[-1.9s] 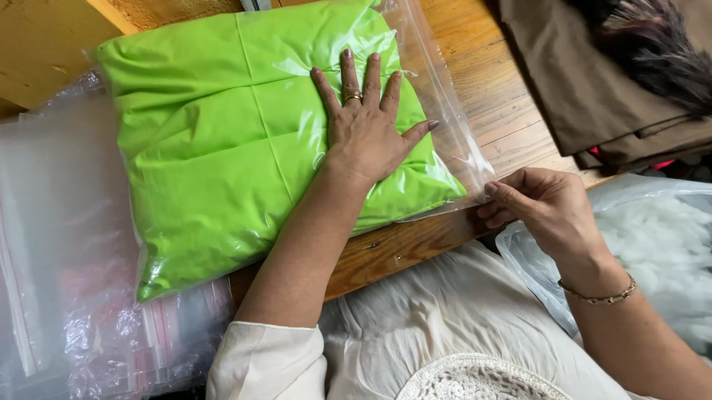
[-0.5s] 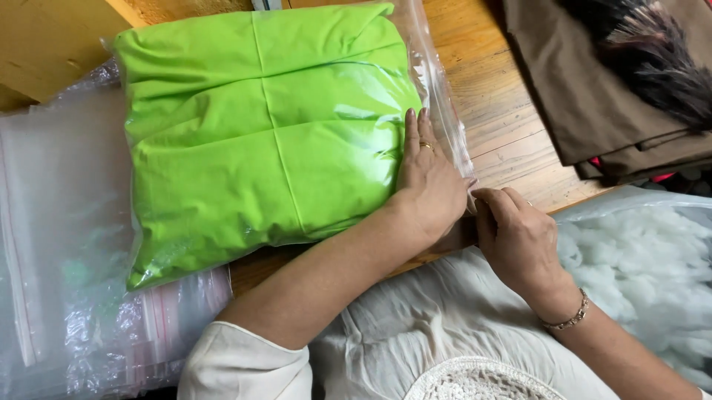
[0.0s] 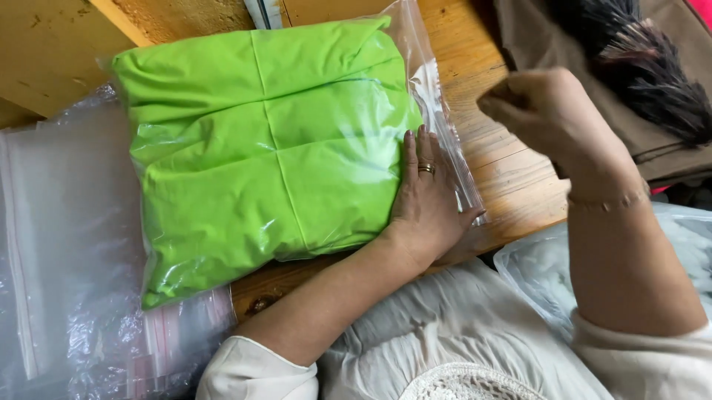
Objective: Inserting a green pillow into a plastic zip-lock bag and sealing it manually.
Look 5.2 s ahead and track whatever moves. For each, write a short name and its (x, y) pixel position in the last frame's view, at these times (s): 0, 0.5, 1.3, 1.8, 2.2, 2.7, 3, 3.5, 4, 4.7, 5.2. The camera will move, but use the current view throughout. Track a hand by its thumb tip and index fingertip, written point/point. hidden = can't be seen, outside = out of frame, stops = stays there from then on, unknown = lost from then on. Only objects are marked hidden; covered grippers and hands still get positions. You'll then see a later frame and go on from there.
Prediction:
green pillow in clear zip-lock bag: (276, 153) (281, 153) (328, 122) (437, 78) (403, 100) (402, 108) (406, 112) (408, 115) (407, 113) (409, 120) (408, 123)
left hand: (485, 211)/(448, 146) (492, 239)/(456, 203) (457, 256)/(457, 255) (430, 223)/(439, 223) (402, 232)/(392, 233) (379, 225)/(380, 233) (374, 222)/(378, 242) (442, 244)/(434, 216) (435, 225)/(439, 238) (423, 228)/(426, 251) (427, 231)/(430, 256)
right hand: (480, 106)/(493, 116) (419, 38)/(427, 16) (358, 50)/(380, 13) (510, 32)/outside (378, 116)/(375, 53) (456, 215)/(459, 211) (467, 237)/(466, 202) (485, 220)/(475, 210) (481, 229)/(470, 225) (484, 226)/(477, 228) (505, 232)/(496, 231)

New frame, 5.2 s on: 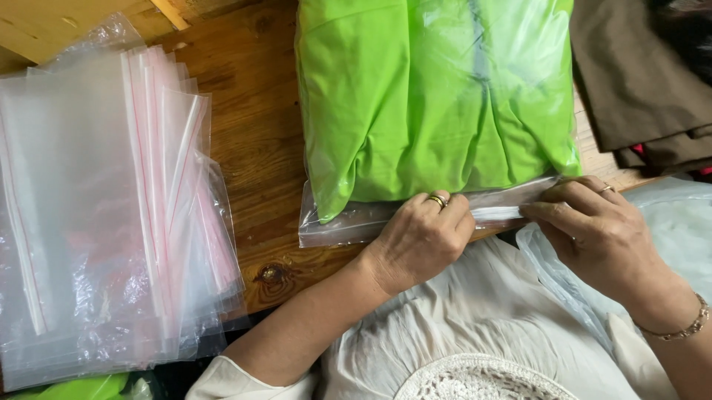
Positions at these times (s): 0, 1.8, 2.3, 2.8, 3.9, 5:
green pillow in clear zip-lock bag: (436, 83) (435, 73) (417, 49) (414, 51) (420, 64) (419, 74)
left hand: (450, 206)/(451, 232) (455, 217)/(458, 225) (452, 203)/(454, 214) (438, 184)/(441, 193) (442, 170)/(446, 188) (459, 190)/(461, 169)
right hand: (535, 210)/(525, 209) outside unknown

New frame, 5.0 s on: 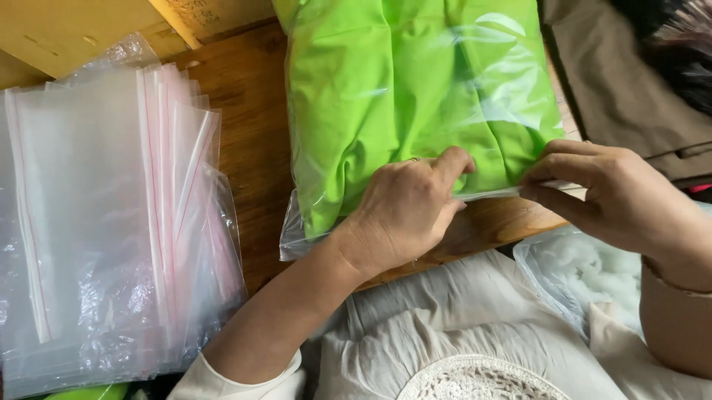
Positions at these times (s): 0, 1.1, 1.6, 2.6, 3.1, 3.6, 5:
green pillow in clear zip-lock bag: (421, 94) (430, 89) (440, 79) (449, 73) (455, 73) (462, 76) (465, 74)
left hand: (458, 204)/(460, 184) (453, 208)/(456, 218) (426, 209)/(430, 224) (421, 219)/(418, 230) (426, 242)/(408, 242) (402, 217)/(385, 244) (443, 231)/(404, 235)
right hand: (526, 196)/(526, 195) (500, 205)/(505, 208) (482, 219)/(478, 203) (477, 232)/(465, 184) (464, 233)/(456, 190) (462, 210)/(464, 188) (439, 226)/(446, 226)

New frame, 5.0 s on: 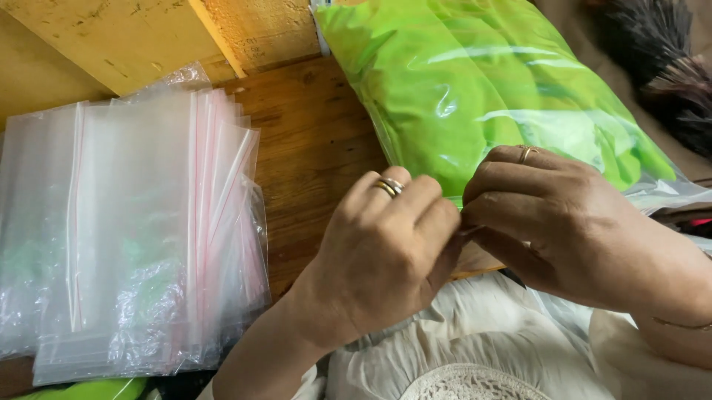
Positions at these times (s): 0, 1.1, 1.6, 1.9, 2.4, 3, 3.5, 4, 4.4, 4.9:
green pillow in clear zip-lock bag: (489, 102) (484, 122) (479, 129) (473, 135) (467, 134) (466, 125) (442, 146) (434, 149) (447, 153) (438, 168)
left hand: (468, 228)/(433, 233) (542, 321)/(510, 249) (449, 254)/(462, 272) (427, 253)/(447, 274) (449, 245)/(411, 251) (380, 207)/(362, 180) (559, 249)/(542, 254) (426, 252)/(414, 278) (358, 272)/(366, 294) (446, 165)/(421, 124)
right hand: (464, 226)/(469, 228) (527, 230)/(531, 227) (541, 250)/(543, 246) (585, 248)/(574, 236) (679, 232)/(658, 211) (705, 208)/(692, 202) (587, 281)/(589, 244) (606, 277)/(621, 251) (633, 266)/(657, 253) (595, 153)/(600, 62)

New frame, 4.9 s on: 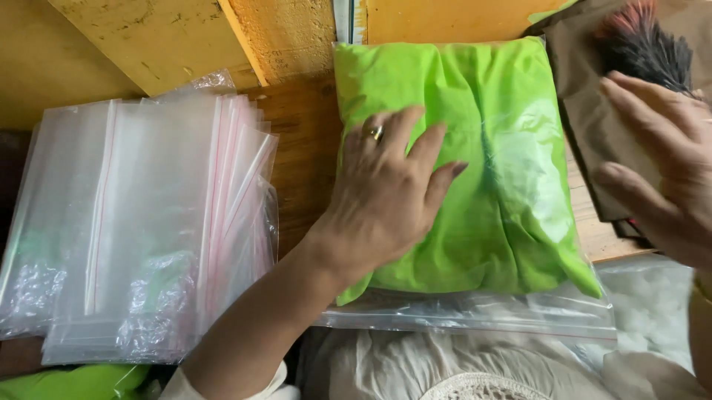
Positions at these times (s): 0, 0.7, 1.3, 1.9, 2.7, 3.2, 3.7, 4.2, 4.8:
green pillow in clear zip-lock bag: (454, 172) (451, 166) (447, 168) (446, 168) (460, 175) (511, 177) (495, 193) (479, 191) (478, 186)
left hand: (463, 168)/(439, 132) (457, 144)/(434, 94) (451, 144)/(429, 111) (452, 145)/(428, 113) (417, 190)/(379, 107) (449, 112)/(448, 68) (463, 210)/(420, 149) (441, 177)/(405, 138) (432, 184)/(398, 146)
right hand: (601, 166)/(607, 85) (465, 137)/(475, 91) (457, 139)/(465, 102) (456, 138)/(463, 102) (502, 120)/(517, 108) (617, 169)/(673, 208) (555, 167)/(576, 150) (377, 125)/(368, 115) (364, 113)/(355, 99)

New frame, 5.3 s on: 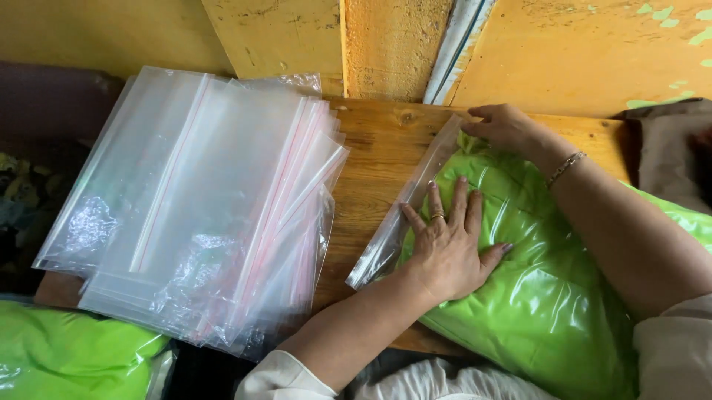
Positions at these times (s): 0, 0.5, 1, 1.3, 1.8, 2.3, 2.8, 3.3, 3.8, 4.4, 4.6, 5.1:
green pillow in clear zip-lock bag: (551, 267) (548, 259) (544, 256) (543, 255) (543, 254) (542, 253) (549, 256) (546, 258) stops
left hand: (504, 245)/(473, 195) (520, 239)/(479, 193) (460, 134)/(433, 108) (456, 138)/(456, 136) (466, 136)/(468, 138) (467, 143)/(464, 144) (466, 140)/(466, 139) (465, 140)/(464, 138) (460, 144)/(462, 139) (460, 150)/(460, 149) (460, 153)/(446, 163) (436, 192)/(406, 200)
right hand: (462, 129)/(469, 113) (461, 119)/(463, 117) (461, 117)/(462, 114) (459, 120)/(460, 116) (460, 121)/(462, 120) (469, 113)/(472, 108) (471, 122)/(475, 117) (469, 137)/(471, 126) (475, 134)/(478, 125) (466, 139)/(469, 131) (462, 135)/(467, 127) (476, 123)/(481, 123)

